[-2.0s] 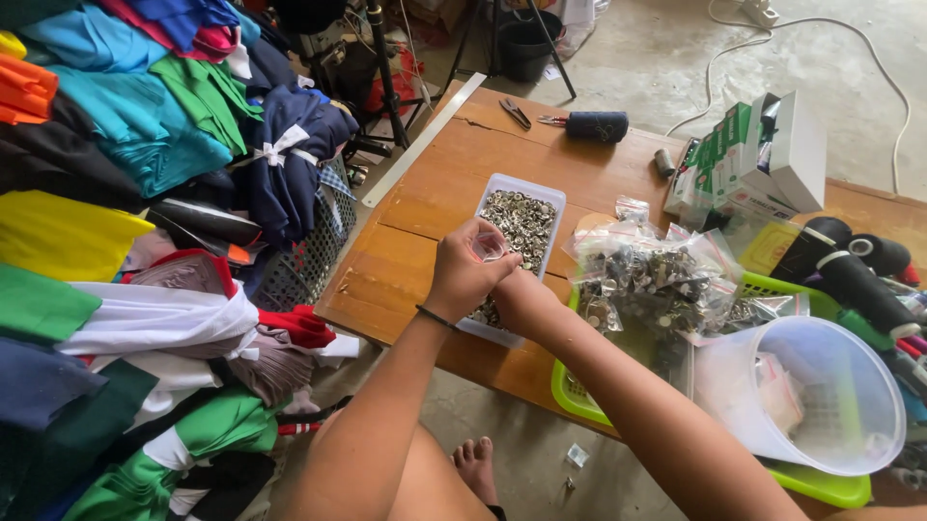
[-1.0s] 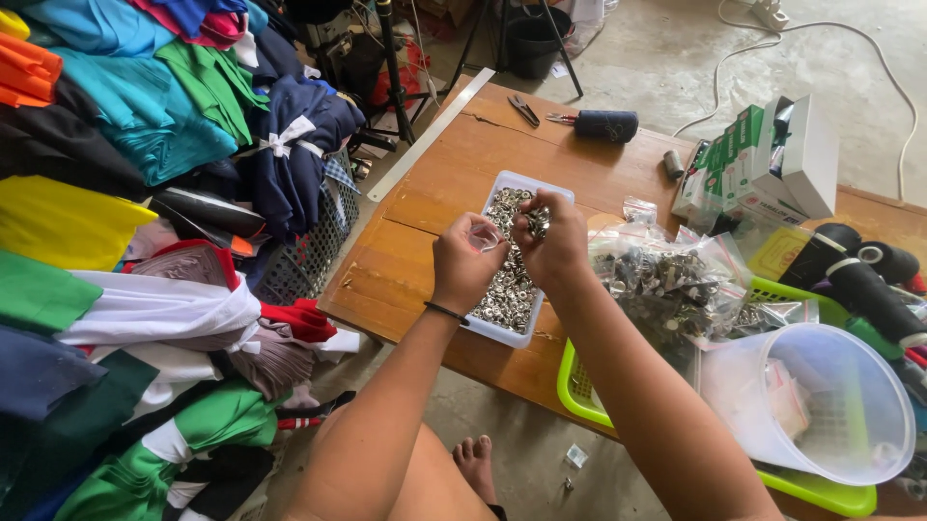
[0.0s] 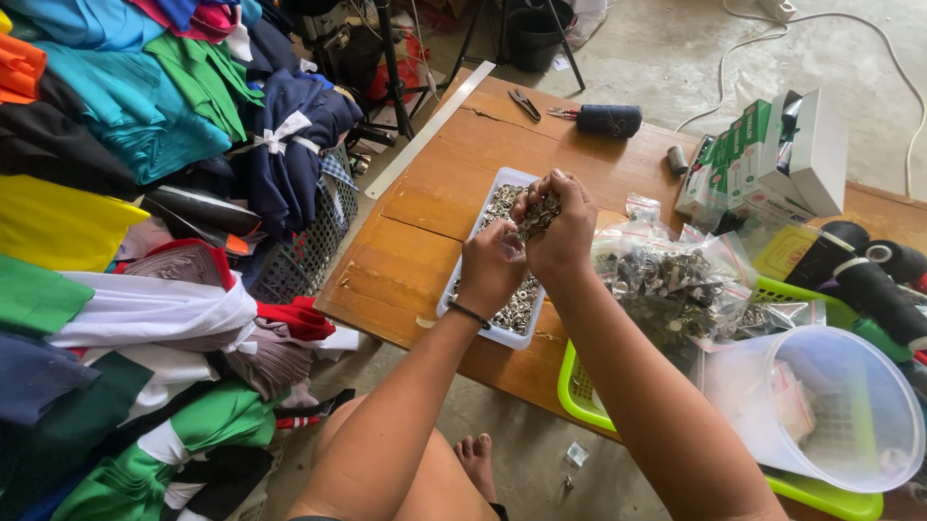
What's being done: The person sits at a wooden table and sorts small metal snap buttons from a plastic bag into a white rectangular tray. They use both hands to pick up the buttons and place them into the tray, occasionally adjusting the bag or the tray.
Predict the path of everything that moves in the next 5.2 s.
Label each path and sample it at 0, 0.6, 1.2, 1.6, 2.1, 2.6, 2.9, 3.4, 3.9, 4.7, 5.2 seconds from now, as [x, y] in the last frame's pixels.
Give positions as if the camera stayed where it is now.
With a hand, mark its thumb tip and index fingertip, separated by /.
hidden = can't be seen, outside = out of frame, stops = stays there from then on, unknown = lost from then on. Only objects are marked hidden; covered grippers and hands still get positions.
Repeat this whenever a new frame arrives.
small clear zip bag: [511, 245] [515, 247] [518, 245] [516, 247] [514, 247] [512, 243] [487, 243] [502, 244] [526, 249] [550, 270] [572, 275]
handful of metal snap buttons: [539, 216] [553, 208] [558, 209] [557, 207] [544, 214] hidden hidden hidden hidden hidden hidden
left hand: [532, 249]/[523, 238] [538, 247]/[529, 244] [534, 250]/[530, 227] [534, 249]/[524, 238] [547, 256]/[534, 237] [541, 263]/[534, 234] [502, 219]/[508, 208] [509, 217]/[521, 199] [540, 239]/[533, 233] [566, 263]/[559, 261] [564, 266]/[561, 264]
right hand: [560, 172]/[546, 192] [563, 172]/[553, 200] [569, 174]/[560, 200] [567, 176]/[557, 201] [556, 171]/[549, 199] [567, 174]/[560, 203] [516, 207]/[504, 210] [510, 230]/[508, 221] [536, 227]/[535, 233] [562, 251]/[565, 252] [588, 254]/[591, 257]

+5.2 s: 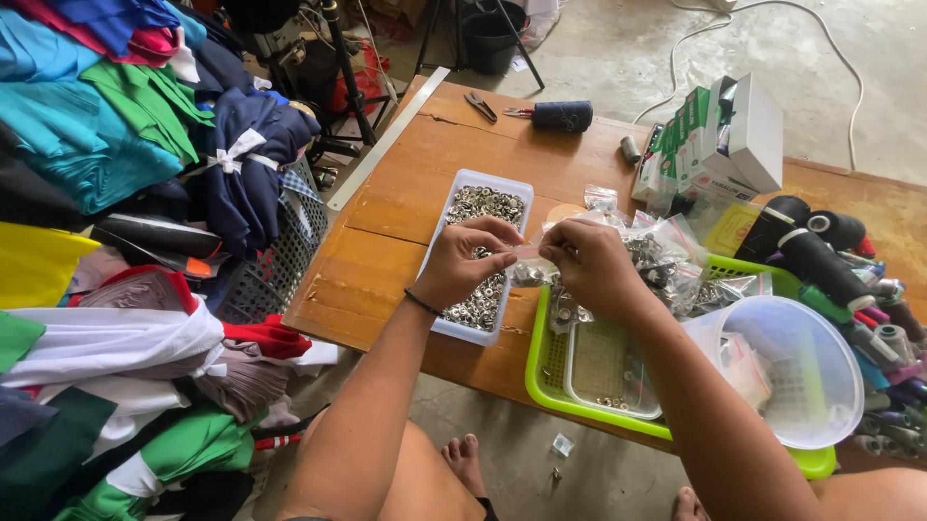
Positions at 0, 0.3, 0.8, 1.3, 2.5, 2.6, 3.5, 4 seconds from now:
small clear zip bag: [529, 268] [533, 268] [535, 284] [526, 309] hidden hidden hidden hidden
round translucent plastic tub: [772, 372] [772, 372] [772, 372] [772, 372] [753, 377] [753, 378] [676, 345] [667, 339]
left hand: [519, 260]/[516, 259] [524, 259]/[512, 265] [507, 242]/[505, 232] [517, 283]/[505, 281] [566, 283]/[562, 269] [568, 283]/[561, 270] [569, 282]/[564, 272] [578, 284]/[576, 277]
right hand: [543, 246]/[546, 249] [547, 243]/[550, 249] [543, 265]/[541, 271] [534, 297]/[532, 307] [767, 318]/[702, 317] [751, 320]/[706, 316] [690, 269]/[640, 272] [646, 356]/[632, 337]

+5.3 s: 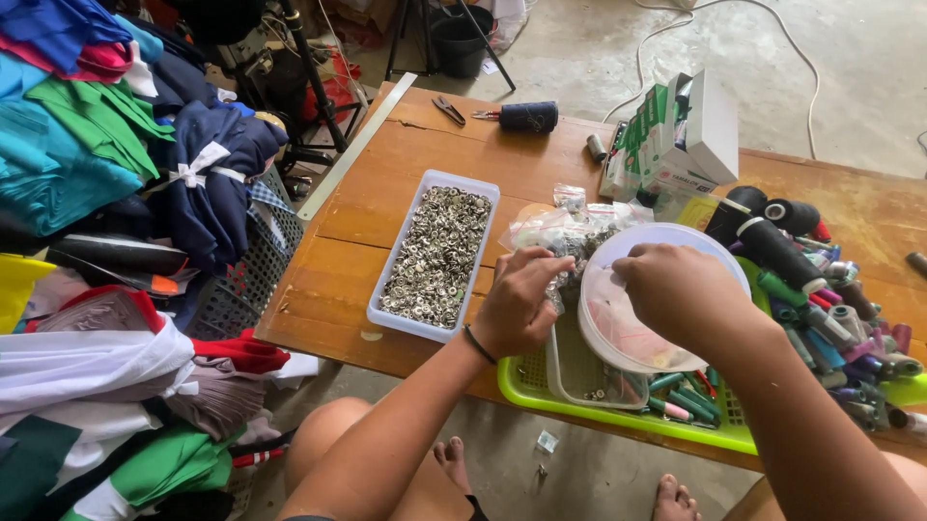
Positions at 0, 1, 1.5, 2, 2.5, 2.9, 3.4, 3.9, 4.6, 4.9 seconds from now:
small clear zip bag: hidden [489, 223] [453, 239] [447, 254] [439, 257] [441, 246] [414, 230] [416, 227] [415, 230] [393, 227]
round translucent plastic tub: [662, 298] [615, 317] stops
left hand: [543, 302]/[572, 262] [472, 230]/[465, 223] [457, 232]/[448, 249] [464, 257]/[445, 265] [460, 270]/[469, 221] [456, 261]/[461, 210] [440, 229]/[428, 222] [443, 224]/[427, 212] [443, 231]/[430, 223] [421, 221]/[406, 223]
right hand: [638, 288]/[626, 286] [503, 236]/[515, 200] [458, 272]/[451, 240] [453, 267]/[445, 251] [454, 265]/[449, 260] [458, 267]/[443, 268] [469, 255]/[466, 255] [427, 312]/[429, 288] [443, 286]/[441, 287] [430, 256]/[425, 248]

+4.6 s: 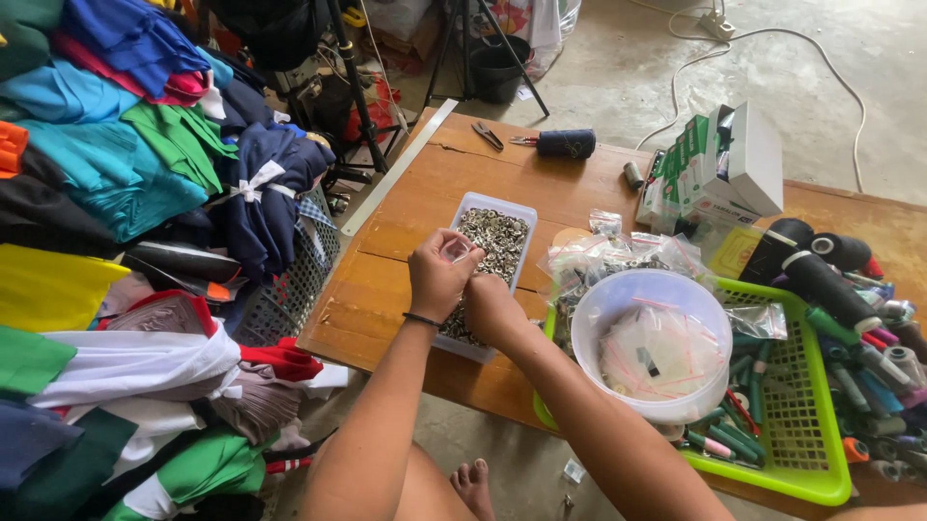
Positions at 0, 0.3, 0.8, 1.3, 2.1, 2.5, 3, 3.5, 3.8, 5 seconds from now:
small clear zip bag: [456, 250] [435, 247] [441, 251] [472, 265] [477, 268] [479, 266] [479, 265] [481, 268] [481, 268] [458, 253]
handful of metal snap buttons: hidden [473, 270] [484, 262] [499, 246] [498, 245] [497, 247] [495, 247] hidden hidden hidden
left hand: [483, 252]/[471, 244] [462, 241]/[448, 243] [464, 250]/[452, 249] [487, 254]/[482, 265] [494, 263]/[484, 266] [496, 259]/[484, 266] [485, 253]/[484, 264] [503, 262]/[487, 261] [503, 263]/[489, 262] [482, 242]/[470, 251]
right hand: [478, 306]/[475, 306] [468, 276]/[463, 268] [484, 240]/[482, 239] [511, 220]/[504, 223] [512, 217]/[499, 220] [511, 218]/[498, 223] [511, 220]/[496, 222] [515, 225]/[494, 224] [512, 226]/[489, 222] [477, 235]/[473, 233]

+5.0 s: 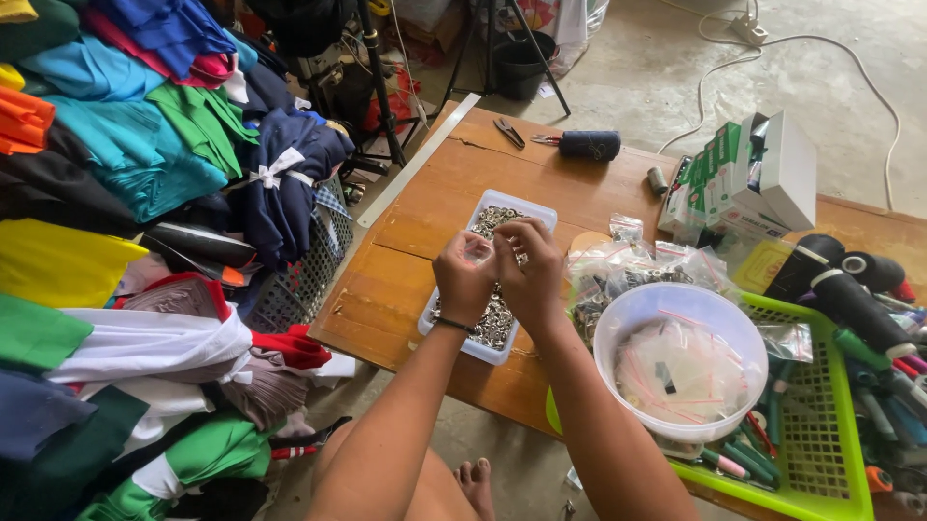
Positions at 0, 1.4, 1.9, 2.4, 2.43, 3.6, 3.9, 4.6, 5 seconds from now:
small clear zip bag: [477, 252] [463, 250] [481, 257] [490, 264] stops
left hand: [502, 241]/[489, 250] [484, 241]/[475, 244] [491, 263]/[492, 254] [493, 271]/[493, 265] [494, 270]/[494, 266] [504, 266]/[496, 267] stops
right hand: [498, 234]/[495, 232] [491, 247]/[487, 241] [526, 226]/[519, 227] [530, 219]/[516, 220] [530, 220]/[516, 220] [526, 224]/[510, 225] [527, 225]/[510, 224] [534, 229]/[515, 227] [535, 228]/[517, 225]

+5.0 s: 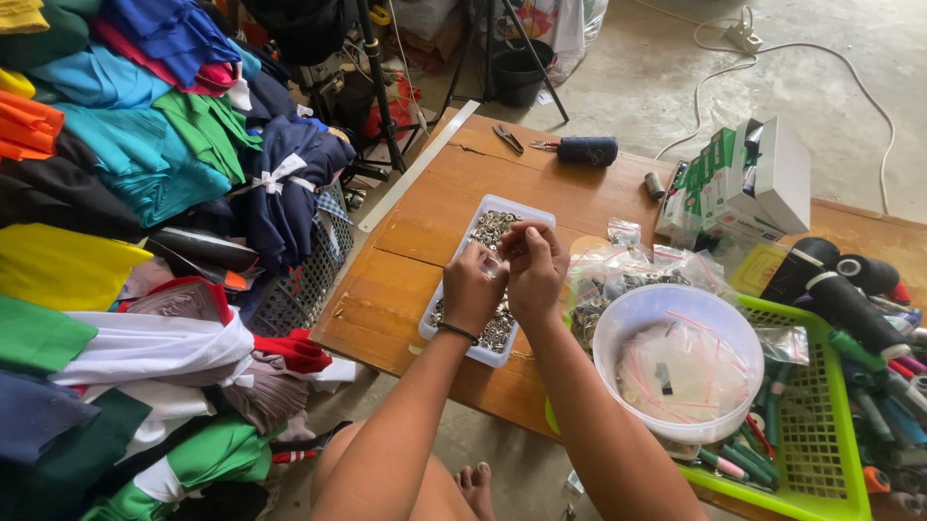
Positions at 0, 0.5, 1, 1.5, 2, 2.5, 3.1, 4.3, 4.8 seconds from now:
small clear zip bag: [491, 266] [476, 259] [473, 258] [470, 259] [470, 260] [465, 252] [464, 250] [474, 259] [498, 273]
left hand: [502, 267]/[489, 267] [503, 248]/[478, 261] [486, 261]/[475, 266] [480, 258]/[471, 268] [473, 263]/[467, 269] [484, 250]/[475, 252] [483, 244]/[475, 243] [485, 269]/[479, 261] [497, 278]/[499, 273]
right hand: [534, 231]/[516, 227] [506, 243]/[500, 238] [488, 267]/[473, 257] [473, 264]/[484, 251] [474, 266]/[475, 260] [496, 247]/[495, 245] [492, 304]/[487, 296] [526, 233]/[522, 226] [543, 233]/[536, 219]

